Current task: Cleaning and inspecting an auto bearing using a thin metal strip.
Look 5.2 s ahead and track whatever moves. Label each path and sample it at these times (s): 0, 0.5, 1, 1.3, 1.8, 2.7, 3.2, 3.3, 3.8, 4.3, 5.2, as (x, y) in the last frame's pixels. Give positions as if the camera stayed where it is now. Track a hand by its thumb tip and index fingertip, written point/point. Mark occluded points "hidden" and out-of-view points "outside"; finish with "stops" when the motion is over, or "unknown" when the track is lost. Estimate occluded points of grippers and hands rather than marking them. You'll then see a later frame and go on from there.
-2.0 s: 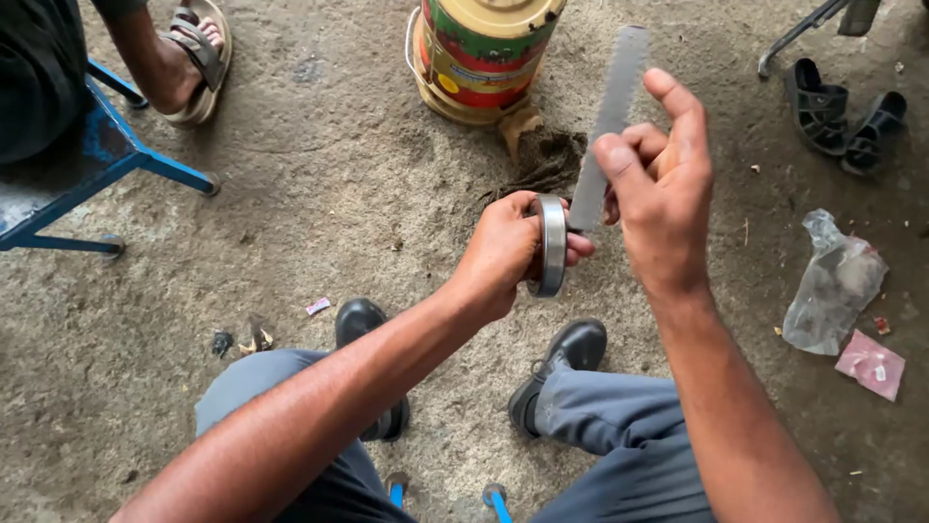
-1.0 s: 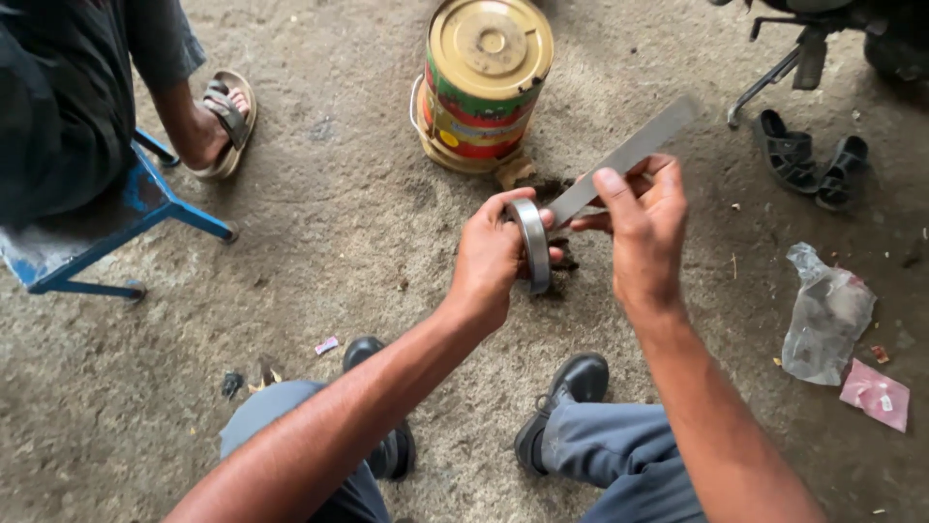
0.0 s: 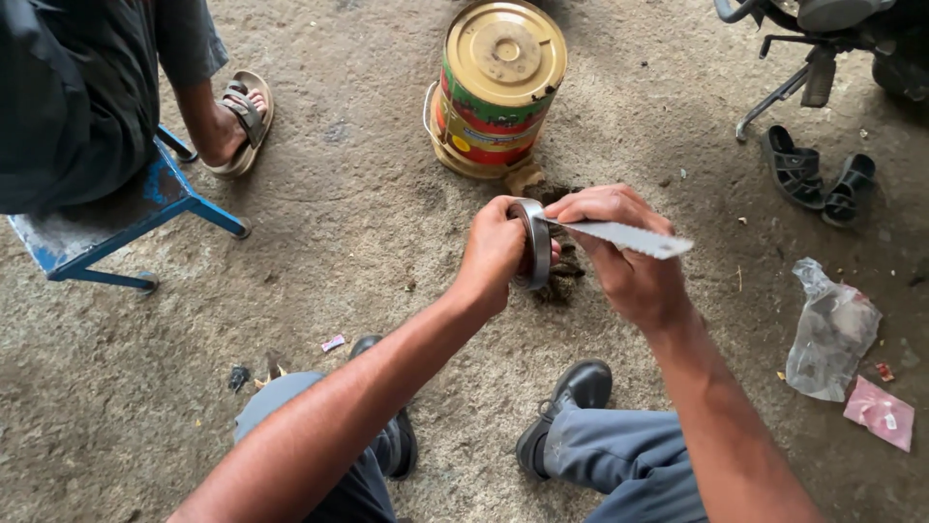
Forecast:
steel ring bearing: (531, 244) (546, 264) (550, 272) (551, 271) (548, 263) (520, 234) (501, 208) (499, 209) (517, 232) (554, 239) (552, 203)
thin serrated metal strip: (617, 235) (607, 151) (591, 152) (596, 154) (601, 158) (604, 182) (574, 303) (561, 300) (581, 281) (625, 249) (686, 203)
left hand: (527, 217)/(537, 207) (549, 241)/(561, 236) (556, 250)/(567, 248) (557, 245)/(568, 247) (552, 239)/(566, 238) (505, 219)/(512, 198) (484, 197)/(491, 175) (485, 199)/(493, 176) (504, 209)/(510, 185) (550, 211)/(555, 181) (500, 151)/(543, 168)
right hand: (564, 224)/(564, 217) (587, 200)/(587, 176) (580, 215)/(574, 184) (583, 219)/(581, 193) (578, 220)/(587, 199) (561, 221)/(580, 212) (540, 259)/(533, 244) (538, 267)/(523, 242) (552, 250)/(537, 230) (581, 218)/(575, 200) (650, 186)/(634, 159)

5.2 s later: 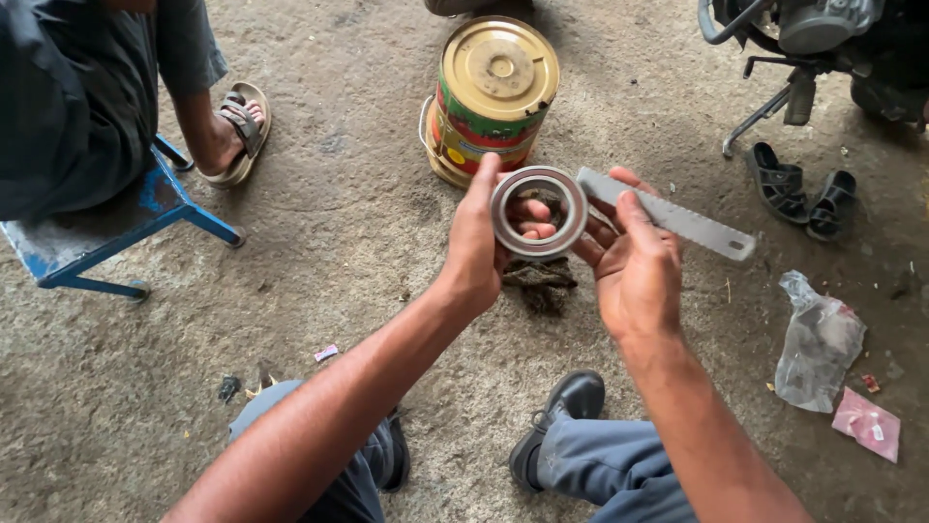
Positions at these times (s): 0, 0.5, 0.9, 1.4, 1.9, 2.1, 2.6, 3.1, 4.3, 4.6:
steel ring bearing: (539, 212) (519, 242) (509, 237) (517, 238) (522, 241) (524, 241) (532, 237) (537, 236) (506, 235) (493, 235)
thin serrated metal strip: (666, 214) (626, 222) (629, 237) (625, 269) (632, 264) (635, 259) (649, 252) (657, 243) (658, 224) (609, 272)
left hand: (488, 160)/(530, 178) (497, 198)/(541, 217) (484, 209)/(535, 240) (490, 212)/(532, 251) (494, 213)/(538, 255) (495, 216)/(538, 251) (501, 214)/(540, 250) (508, 218)/(541, 251) (527, 224)/(538, 248) (515, 220)/(528, 249)
right hand: (632, 196)/(617, 171) (586, 212)/(569, 186) (573, 228)/(566, 221) (556, 252)/(565, 238) (562, 244)/(566, 232) (565, 242)/(569, 229) (575, 236)/(578, 224) (583, 228)/(584, 221) (583, 236)/(587, 216) (541, 262)/(545, 251)

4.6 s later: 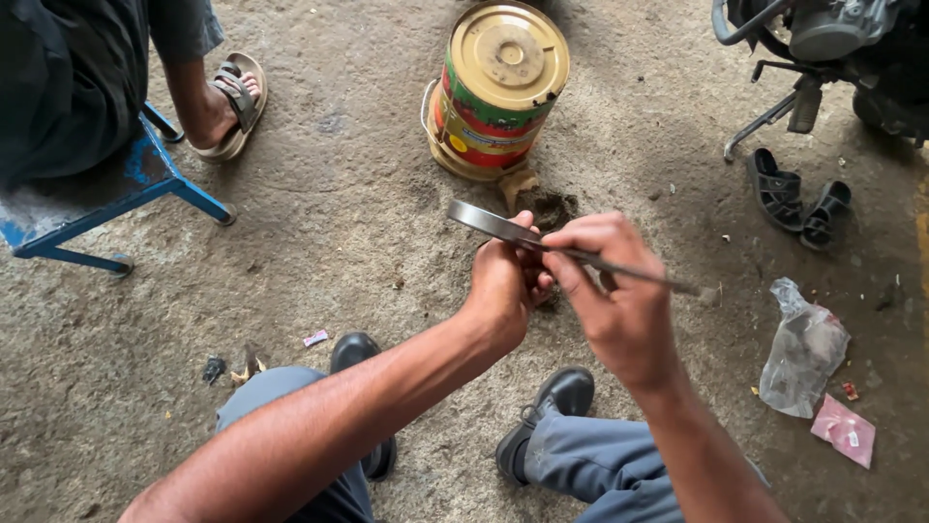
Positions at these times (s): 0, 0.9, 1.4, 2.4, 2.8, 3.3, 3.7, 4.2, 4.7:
steel ring bearing: (496, 227) (505, 219) (507, 220) (524, 219) (527, 219) (527, 220) (563, 232) (542, 223) (547, 226)
thin serrated metal strip: (621, 269) (628, 250) (639, 244) (681, 246) (678, 244) (685, 234) (737, 209) (704, 219) (711, 223)
left hand: (519, 213)/(532, 243) (523, 233)/(536, 242) (527, 226)/(536, 245) (539, 224)/(539, 243) (540, 225)/(540, 247) (539, 227)/(538, 244) (568, 237)/(566, 245) (546, 217)/(547, 225) (548, 221)/(545, 224)
right hand: (551, 256)/(556, 245) (556, 242)/(558, 229) (566, 235)/(567, 225) (594, 237)/(594, 226) (595, 232)/(597, 221) (599, 227)/(597, 219) (651, 208)/(646, 199) (617, 223)/(618, 212) (620, 222)/(623, 211)

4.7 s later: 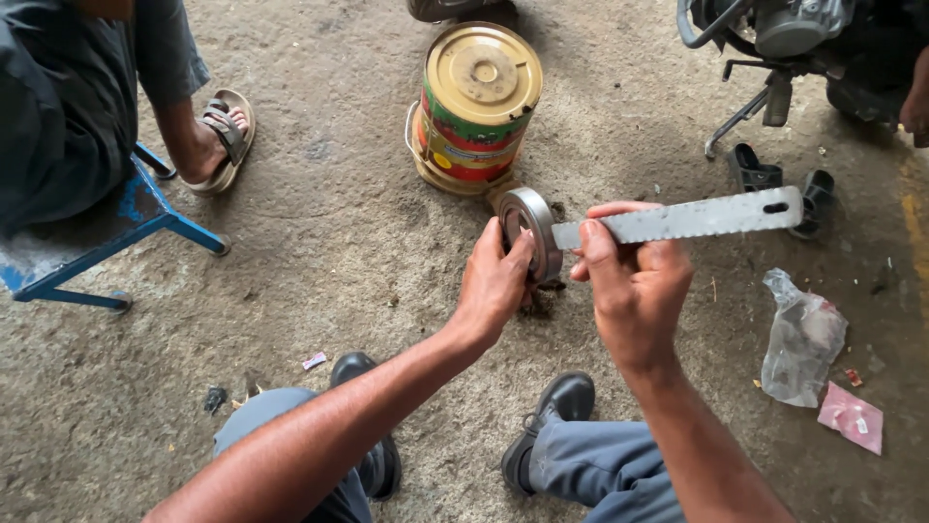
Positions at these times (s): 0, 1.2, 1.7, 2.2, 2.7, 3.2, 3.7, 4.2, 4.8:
steel ring bearing: (530, 235) (553, 237) (572, 233) (576, 231) (567, 233) (551, 221) (540, 226) (542, 239) (542, 244)
thin serrated metal strip: (676, 221) (669, 198) (653, 200) (650, 199) (639, 205) (631, 210) (666, 200) (673, 206) (654, 202)
left hand: (529, 231)/(529, 234) (546, 228)/(536, 236) (533, 211)/(539, 251) (522, 206)/(544, 248) (508, 196)/(541, 239) (491, 179)/(525, 219) (483, 179)/(520, 220) (491, 185)/(523, 217) (493, 188)/(523, 232)
right hand: (591, 226)/(594, 215) (608, 201)/(602, 191) (621, 199)/(611, 188) (624, 195)/(609, 187) (614, 201)/(600, 194) (608, 209)/(594, 198) (601, 205)/(596, 204) (605, 197)/(606, 184) (588, 203)/(587, 191)

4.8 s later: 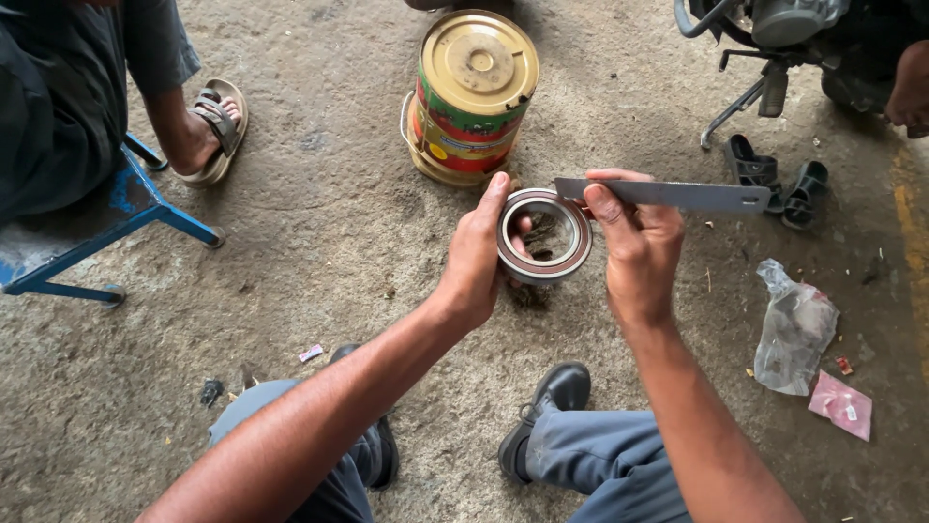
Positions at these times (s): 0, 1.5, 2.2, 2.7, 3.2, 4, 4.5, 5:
steel ring bearing: (544, 235) (553, 277) (514, 237) (562, 229) (572, 272) (605, 227) (553, 214) (514, 243)
thin serrated metal strip: (662, 195) (605, 205) (594, 234) (698, 189) (692, 196) (798, 235) (693, 195) (678, 234)
left hand: (495, 177)/(525, 223) (508, 191)/(551, 230) (470, 184)/(507, 205) (546, 225)/(577, 213) (570, 243)/(584, 236) (630, 200)/(637, 155) (566, 185)/(566, 148) (453, 199)/(533, 187)
right hand: (594, 194)/(592, 181) (553, 234)/(544, 222) (541, 249)/(532, 240) (650, 195)/(639, 182) (660, 189)/(640, 169) (747, 208)/(748, 171) (646, 176)/(642, 159) (644, 213)/(646, 209)

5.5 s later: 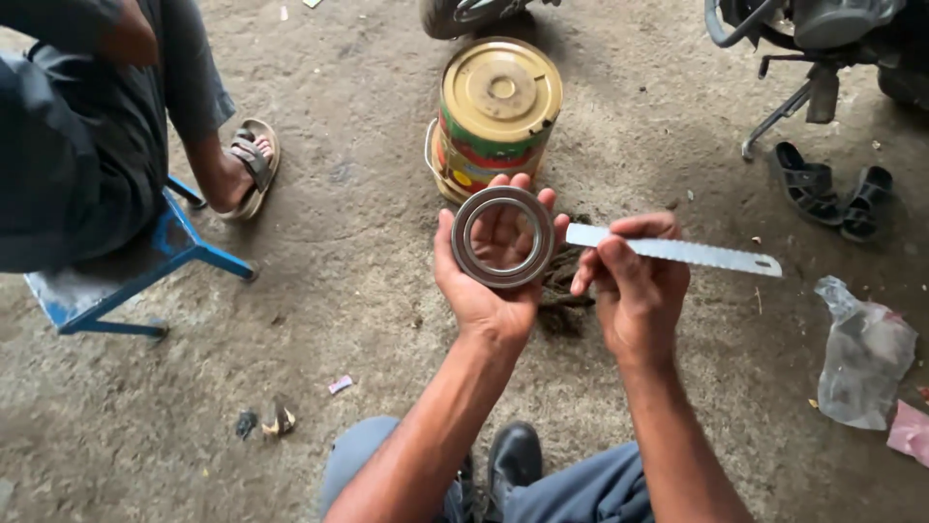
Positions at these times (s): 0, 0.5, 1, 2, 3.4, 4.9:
steel ring bearing: (502, 237) (499, 237) (498, 237) (505, 238) (507, 243) (526, 251)
thin serrated metal strip: (672, 250) (647, 261) (644, 270) (645, 268) (632, 267) (628, 242)
left hand: (440, 212)/(499, 180) (448, 227)/(487, 186) (442, 218)/(488, 185) (452, 221)/(499, 186) (456, 226)/(497, 199) (484, 214)/(524, 206)
right hand: (617, 244)/(622, 230) (583, 254)/(596, 243) (574, 253)/(596, 246) (584, 242)/(602, 230) (570, 240)/(578, 224) (571, 229)/(584, 210)

